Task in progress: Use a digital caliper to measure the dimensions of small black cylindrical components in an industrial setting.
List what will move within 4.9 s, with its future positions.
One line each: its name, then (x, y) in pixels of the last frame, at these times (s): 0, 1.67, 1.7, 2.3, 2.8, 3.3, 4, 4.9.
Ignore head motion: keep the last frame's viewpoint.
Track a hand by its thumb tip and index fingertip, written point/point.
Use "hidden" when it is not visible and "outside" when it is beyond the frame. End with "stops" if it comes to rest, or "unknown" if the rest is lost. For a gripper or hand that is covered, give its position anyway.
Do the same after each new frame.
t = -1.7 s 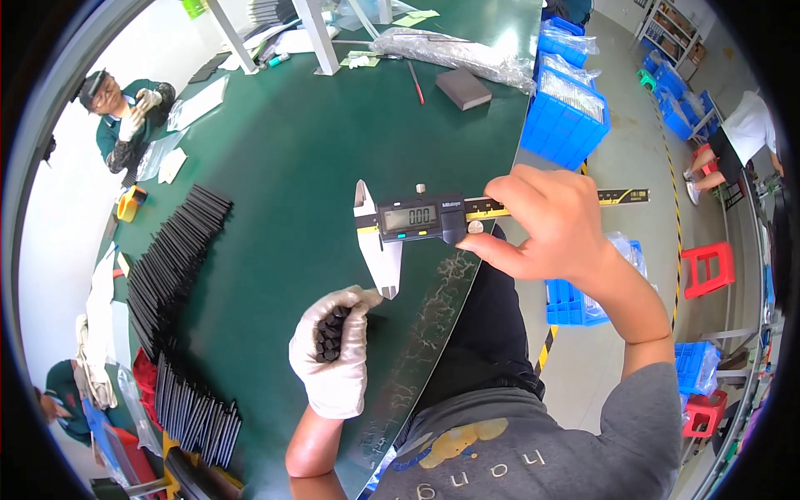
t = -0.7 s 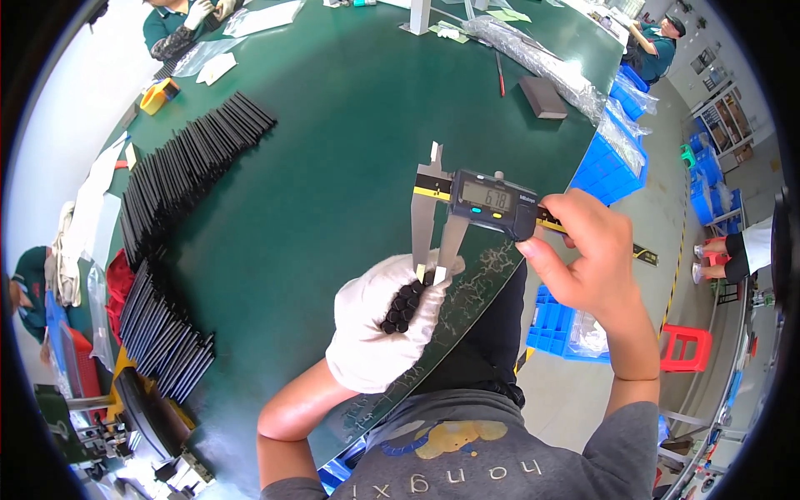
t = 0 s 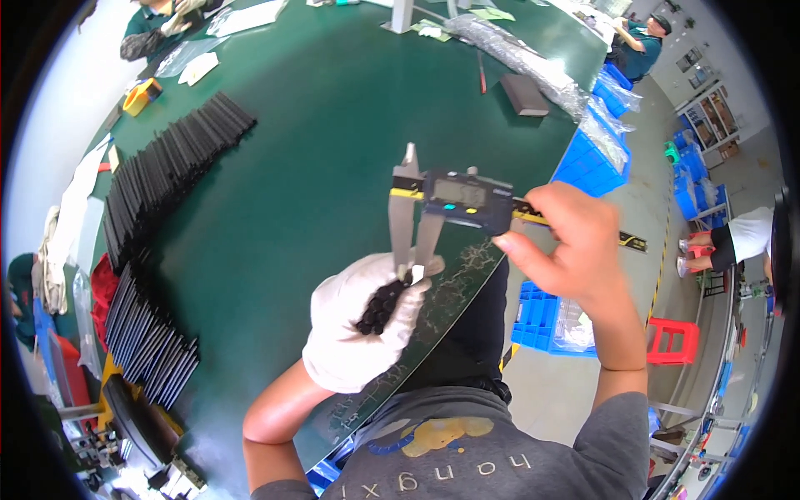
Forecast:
bundle of black rods: (380, 306) (385, 306) (385, 308) (404, 311) (405, 315) (395, 312) (396, 312) (397, 298)
left hand: (420, 291)/(423, 264) (413, 288)/(420, 260) (414, 290)/(422, 261) (434, 306)/(447, 288) (436, 328)/(451, 313) (431, 324)/(445, 308) (432, 329)/(448, 308) (435, 313)/(448, 289)
right hand: (496, 238)/(531, 214) (497, 250)/(534, 225) (498, 250)/(533, 224) (507, 235)/(529, 205) (497, 242)/(525, 207) (491, 238)/(522, 205) (487, 239)/(520, 197) (492, 235)/(517, 204)

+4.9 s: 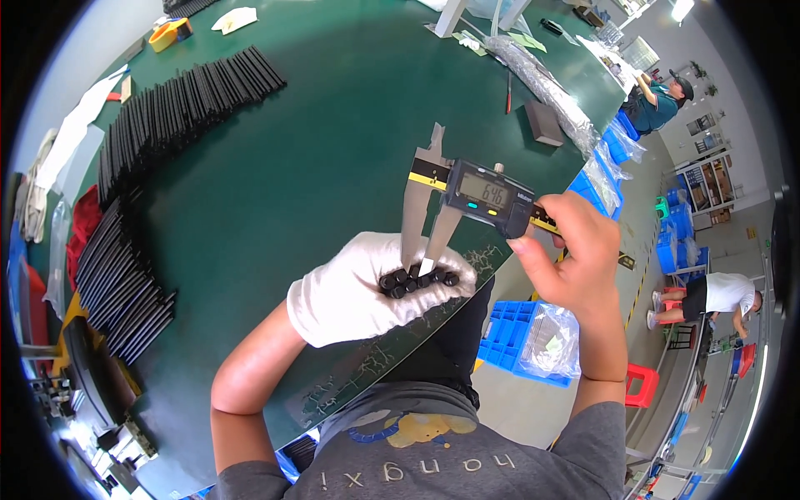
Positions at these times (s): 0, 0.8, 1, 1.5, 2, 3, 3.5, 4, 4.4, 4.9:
digital caliper: (490, 199) (504, 203) (501, 206) (495, 204) (492, 204) (494, 202) (497, 200) (491, 206) (509, 200) (494, 211)
bundle of black rods: (414, 280) (408, 271) (401, 264) (401, 268) (398, 269) (409, 270) (408, 268) (414, 278) (410, 267) (402, 268)
left hand: (448, 301)/(466, 280) (444, 284)/(459, 264) (441, 272)/(454, 251) (440, 269)/(452, 247) (438, 270)/(451, 247) (449, 264)/(451, 244) (444, 278)/(456, 259) (447, 295)/(461, 272) (444, 274)/(459, 258) (426, 246)/(434, 231)
right hand: (510, 238)/(539, 215) (516, 247)/(548, 222) (518, 250)/(549, 228) (510, 248)/(546, 229) (506, 251)/(550, 237) (511, 249)/(557, 233) (516, 245)/(549, 221) (504, 246)/(552, 224) (519, 248)/(553, 221) (510, 258)/(551, 235)

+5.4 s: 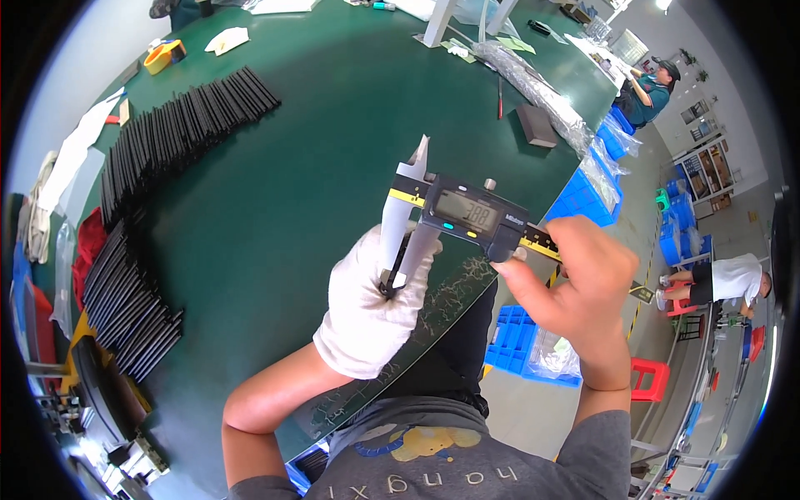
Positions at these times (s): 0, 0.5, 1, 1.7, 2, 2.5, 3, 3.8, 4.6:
digital caliper: (476, 216) (499, 208) (548, 255) (324, 140) (317, 149) (381, 141) (533, 295) (558, 254) (516, 230)
bundle of black rods: (391, 280) (332, 246) (448, 270) hidden hidden hidden (422, 254) (408, 282) (392, 282)
left hand: (422, 256)/(428, 240) (287, 187)/(297, 195) (382, 227)/(390, 233) (352, 219)/(373, 223) (345, 254)/(365, 269) (451, 222)/(431, 191) (445, 241)/(435, 243) (444, 265)/(441, 244) (434, 274)/(432, 251)
right hand: (499, 258)/(548, 247) (494, 254)/(495, 257) (474, 294)/(501, 253) (380, 196)/(390, 193) (364, 197)/(373, 197) (408, 191)/(443, 167) (513, 296)/(520, 318) (553, 265)/(543, 272) (530, 262)/(567, 243)

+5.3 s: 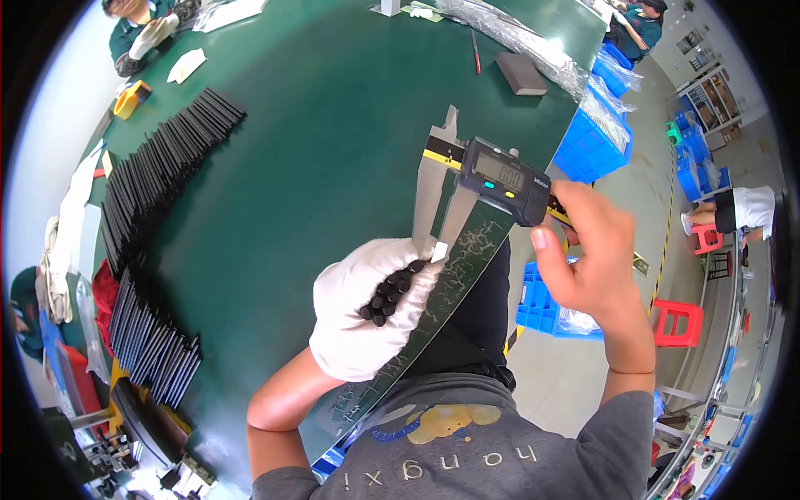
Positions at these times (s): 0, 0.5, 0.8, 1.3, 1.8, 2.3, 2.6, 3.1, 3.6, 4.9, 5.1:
digital caliper: (506, 182) (493, 195) (493, 198) (506, 189) (493, 202) (504, 196) (495, 194) (484, 193) (505, 199) (487, 193) (487, 198)
bundle of black rods: (390, 294) (386, 296) (389, 301) (391, 290) (393, 294) (398, 291) (399, 292) (395, 291) (384, 282) (388, 275) (395, 274)
left hand: (425, 272)/(429, 245) (422, 283)/(426, 250) (427, 281)/(435, 257) (418, 284)/(434, 248) (418, 290)/(440, 257) (431, 277)/(440, 251) (425, 279)/(445, 249) (437, 272)/(439, 250) (421, 258)/(417, 234) (414, 255)/(407, 226) (417, 250)/(407, 225)
right hand: (526, 232)/(548, 198) (513, 239)/(541, 212) (514, 239)/(558, 223) (525, 241)/(546, 206) (515, 247)/(556, 229) (521, 248)/(550, 218) (519, 240)/(548, 210) (509, 238)/(552, 219) (522, 254)/(548, 221) (506, 254)/(538, 220) (510, 252)/(547, 225)

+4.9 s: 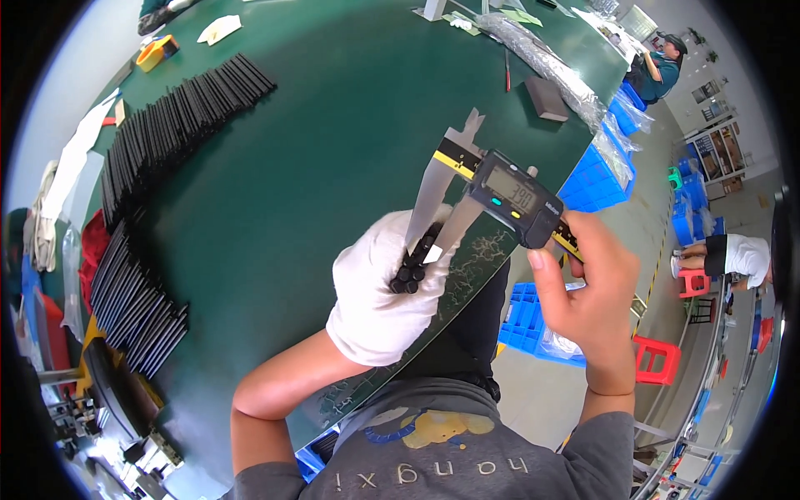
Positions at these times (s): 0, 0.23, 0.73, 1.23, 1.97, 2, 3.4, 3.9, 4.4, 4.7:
digital caliper: (518, 199) (519, 202) (521, 188) (505, 183) (530, 179) (530, 176) (488, 184) (496, 171) (493, 169) (488, 169)
bundle of black rods: (414, 262) (421, 262) (420, 249) (407, 251) (419, 245) (425, 246) (435, 287) (434, 294) (431, 300) (429, 298)
left hand: (440, 248)/(441, 217) (444, 242)/(442, 215) (436, 232)/(434, 193) (434, 226)/(421, 197) (459, 248)/(465, 224) (462, 252)/(469, 229) (446, 333)/(463, 318) (430, 343)/(451, 333) (418, 354)/(440, 344) (416, 358)/(438, 348)
right hand: (527, 257)/(560, 229) (533, 256)/(569, 234) (549, 242)/(589, 223) (525, 234)/(577, 228) (544, 231)/(578, 207) (544, 228)/(578, 203) (513, 209)/(550, 177) (513, 195)/(542, 158) (501, 190)/(539, 146) (502, 183)/(548, 140)

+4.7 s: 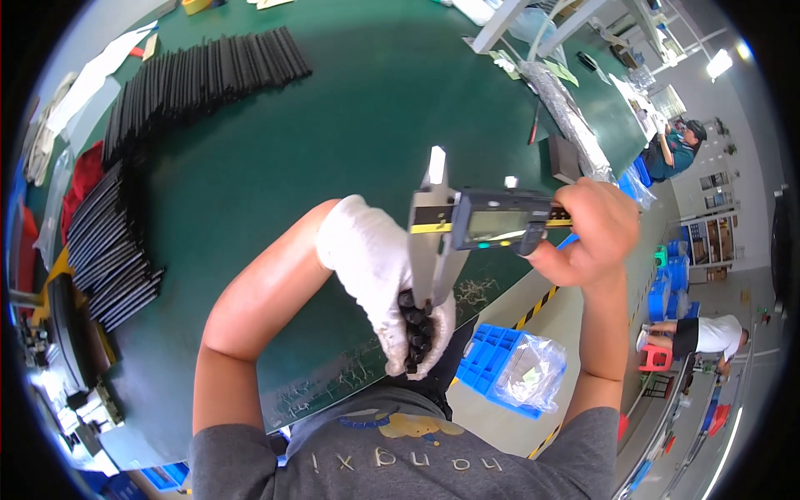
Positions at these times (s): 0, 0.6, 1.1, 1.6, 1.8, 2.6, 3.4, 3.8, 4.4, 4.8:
digital caliper: (502, 221) (544, 219) (529, 234) (511, 232) (507, 231) (518, 235) (496, 269) (520, 266) (450, 231) (438, 264)
bundle of black rods: (416, 329) (442, 300) (447, 288) (439, 291) (439, 288) (434, 269) (340, 232) (371, 249) (233, 156) (207, 57)
left hand: (392, 383)/(414, 378) (468, 332)/(476, 315) (473, 309)/(477, 292) (467, 319)/(471, 298) (465, 311)/(470, 295) (463, 286)/(463, 269) (317, 149)/(326, 168) (340, 194)/(345, 212) (244, 53)/(238, 85) (229, 29)/(220, 40)
right hand: (512, 238)/(564, 208) (540, 264)/(580, 243) (530, 276)/(572, 260) (521, 271)/(569, 259) (520, 274)/(563, 257) (523, 280)/(570, 281) (488, 303)/(482, 304) (439, 319)/(476, 281) (454, 257)/(472, 252) (446, 286)/(465, 269)

